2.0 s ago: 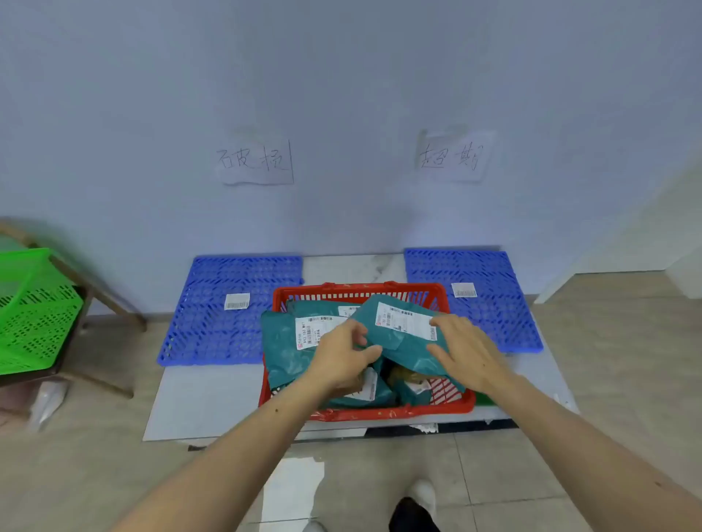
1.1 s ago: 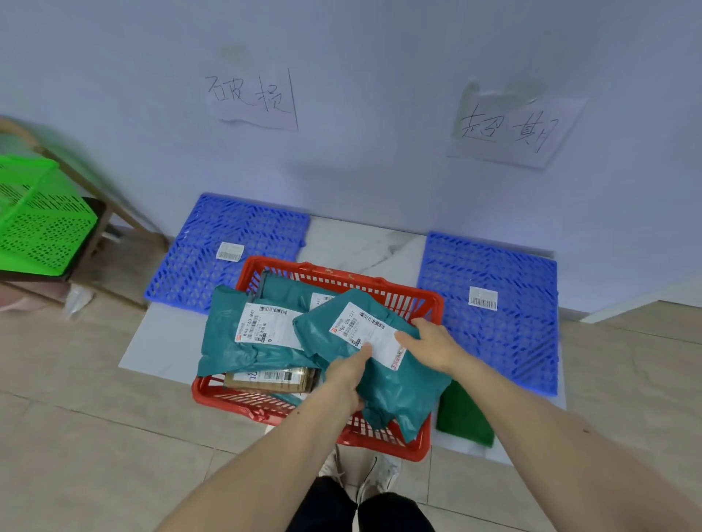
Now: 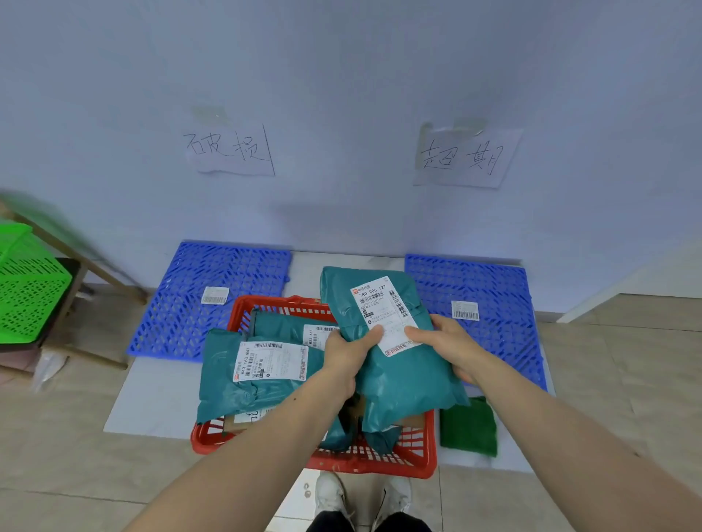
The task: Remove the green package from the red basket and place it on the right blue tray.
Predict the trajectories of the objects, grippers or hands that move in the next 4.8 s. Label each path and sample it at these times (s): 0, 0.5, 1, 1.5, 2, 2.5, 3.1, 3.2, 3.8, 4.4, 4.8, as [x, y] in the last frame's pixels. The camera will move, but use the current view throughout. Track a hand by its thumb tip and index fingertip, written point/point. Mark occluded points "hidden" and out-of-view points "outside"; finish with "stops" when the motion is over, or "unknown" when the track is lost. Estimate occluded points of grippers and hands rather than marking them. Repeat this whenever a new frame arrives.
green plastic mailer with white label: [392, 346] [421, 309] [441, 271] [430, 289] [427, 292] [429, 286] stops
cardboard box with yellow label: [408, 421] [408, 421] [408, 421] [408, 421] [408, 421] [408, 421] [408, 421] [408, 421] [397, 384] [395, 383] [389, 379]
left hand: [383, 327]/[367, 328] [417, 288]/[406, 294] [433, 257]/[423, 259] [425, 281]/[410, 276] [422, 288]/[404, 283] [419, 270]/[406, 271] [389, 261]/[381, 268] [379, 267]/[372, 276] [384, 369]/[370, 362] [385, 387]/[360, 379] [368, 382]/[363, 384]
right hand: [401, 332]/[405, 321] [433, 297]/[434, 297] [450, 262]/[452, 264] [439, 281]/[446, 280] [437, 287]/[445, 285] [444, 273]/[458, 273] [408, 273]/[414, 265] [400, 283]/[406, 277] [407, 364]/[416, 362] [423, 380]/[428, 378] [415, 379]/[423, 376]

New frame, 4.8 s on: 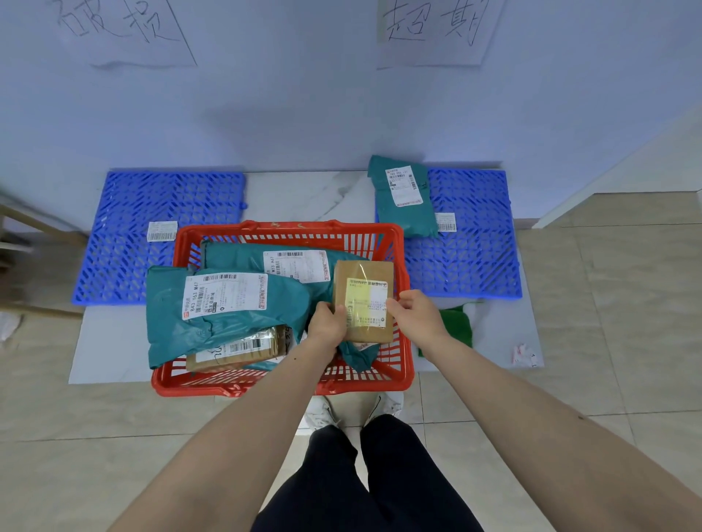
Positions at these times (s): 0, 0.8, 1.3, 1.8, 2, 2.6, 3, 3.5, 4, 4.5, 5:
cardboard box with yellow label: [364, 301] [367, 267] [378, 238] [376, 228] [375, 226] [362, 215] [303, 212] [156, 236] [62, 253] [52, 203] [90, 201]
left hand: [340, 306]/[335, 309] [348, 280]/[346, 283] [358, 246]/[349, 245] [356, 237]/[346, 237] [355, 233]/[345, 236] [344, 222]/[326, 219] [284, 225]/[268, 220] [83, 263]/[99, 255] outside outside [41, 199]/[47, 202]
right hand: [389, 298]/[398, 293] [380, 273]/[391, 260] [390, 245]/[402, 228] [387, 236]/[394, 225] [386, 232]/[390, 224] [379, 220]/[381, 211] [319, 215]/[320, 207] [145, 249]/[152, 238] [24, 265]/[50, 257] [27, 203]/[49, 205] [78, 201]/[89, 207]

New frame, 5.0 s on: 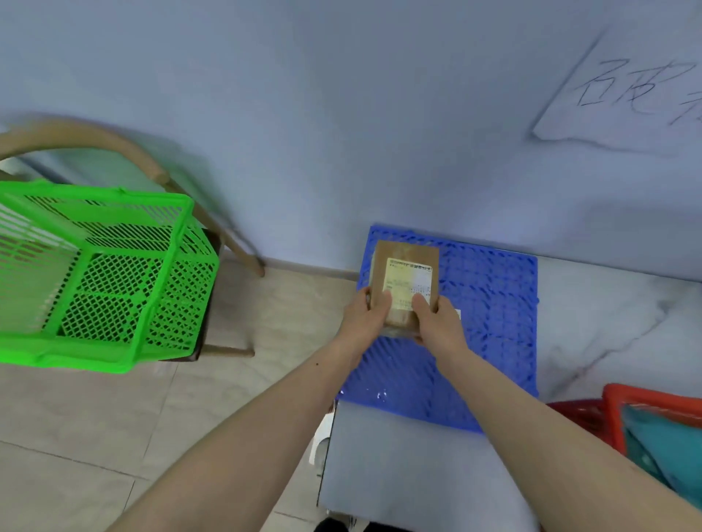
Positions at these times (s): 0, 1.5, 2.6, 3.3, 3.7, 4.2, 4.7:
cardboard box with yellow label: [405, 285] [393, 240] [393, 247] stops
left hand: [389, 292]/[387, 293] [379, 247]/[357, 247] [524, 428]/[508, 431] outside outside outside/[661, 516] outside
right hand: [417, 295]/[417, 300] [410, 251]/[429, 256] [576, 454]/[570, 469] outside outside outside outside

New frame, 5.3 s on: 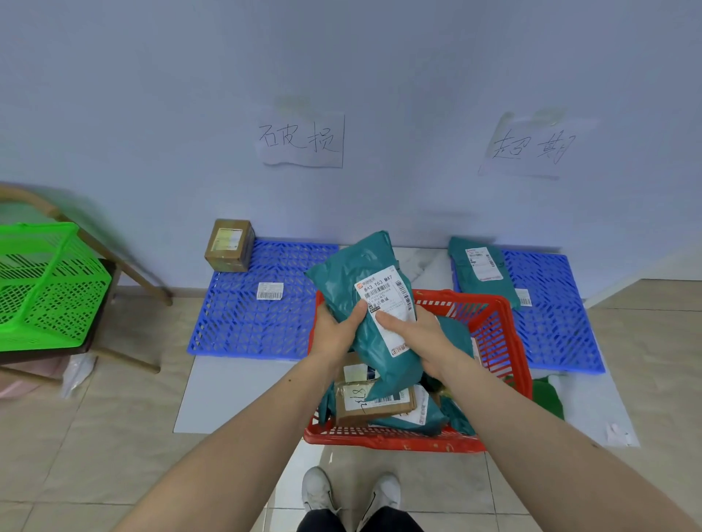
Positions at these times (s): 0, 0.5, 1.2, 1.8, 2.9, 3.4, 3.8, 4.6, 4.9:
green plastic mailer with white label: [373, 312] [376, 311] [407, 315] [528, 332] [564, 276] [529, 277] stops
left hand: [369, 299]/[344, 297] [368, 305]/[355, 293] [398, 303]/[388, 291] [520, 307]/[505, 304] [573, 264]/[538, 263] [527, 272]/[495, 264] [524, 275]/[495, 265] [546, 263]/[527, 265] [548, 276]/[529, 278]
right hand: [373, 316]/[382, 306] [390, 308]/[389, 307] [419, 311]/[419, 312] [548, 323]/[537, 326] [569, 271]/[565, 279] [533, 273]/[531, 279] [529, 275]/[532, 283] [564, 265]/[562, 267] [560, 269]/[555, 270]

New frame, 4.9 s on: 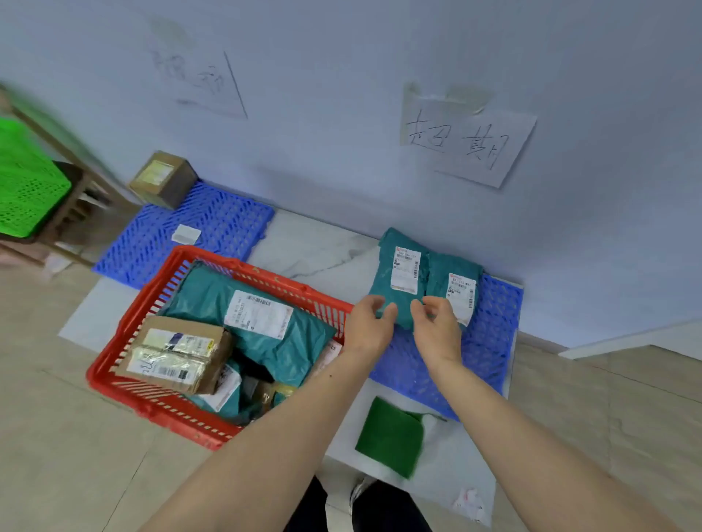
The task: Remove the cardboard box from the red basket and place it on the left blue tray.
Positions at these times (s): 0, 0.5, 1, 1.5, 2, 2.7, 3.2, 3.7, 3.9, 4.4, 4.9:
taped cardboard box with white labels: [175, 354] [175, 354] [182, 352] [191, 350] [233, 323] [245, 317] [239, 303] [212, 290] [176, 270] [78, 243] [115, 216]
left hand: [393, 305]/[383, 301] [257, 323]/[258, 319] [177, 339]/[165, 327] [172, 329]/[139, 315] [184, 293]/[168, 308] [197, 300]/[216, 318] [182, 291]/[211, 304] [158, 283]/[186, 295] [115, 262]/[149, 270] [12, 227]/[55, 245] [72, 200]/[84, 221]
right hand: [416, 301]/[421, 301] [280, 320]/[283, 322] [214, 352]/[232, 354] [210, 354]/[210, 350] [249, 309]/[257, 295] [241, 291]/[284, 285] [238, 304]/[257, 300] [212, 286]/[228, 283] [176, 266]/[191, 262] [70, 239]/[87, 236] [111, 212]/[127, 216]

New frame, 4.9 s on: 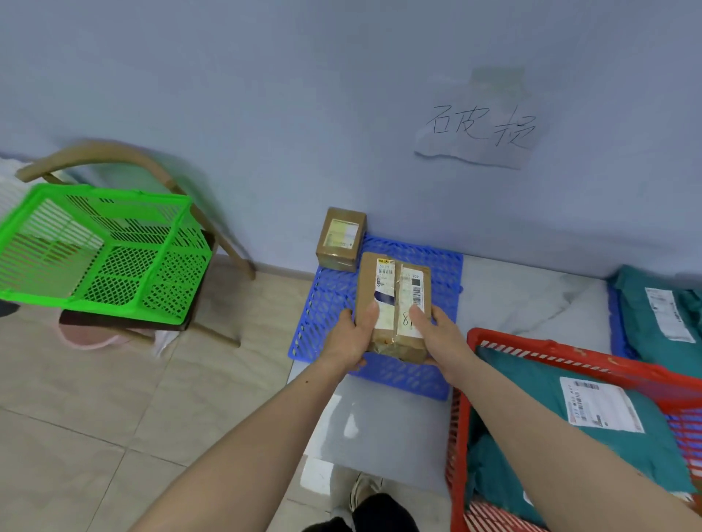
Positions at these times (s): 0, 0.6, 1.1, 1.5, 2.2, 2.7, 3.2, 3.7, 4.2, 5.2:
taped cardboard box with white labels: [395, 306] [385, 263] [385, 252] stops
long green plastic mailer with white label: [587, 414] [587, 414] [587, 414] [587, 414] [587, 414] [587, 414] [587, 414] [587, 414] [570, 408] [620, 442]
left hand: [375, 300]/[366, 319] [368, 264]/[347, 243] [371, 262]/[358, 239] [373, 262]/[358, 239] [384, 281]/[373, 275] [437, 363]/[425, 355] [526, 461]/[506, 451] [613, 442]/[568, 446] [600, 427]/[559, 437] [661, 447]/[620, 448]
right hand: [412, 306]/[410, 305] [394, 265]/[401, 265] [395, 253]/[399, 256] [395, 254]/[405, 255] [415, 287]/[418, 286] [465, 370]/[463, 365] [589, 469]/[579, 454] [676, 456]/[678, 444] [637, 431]/[665, 421] outside/[683, 461]

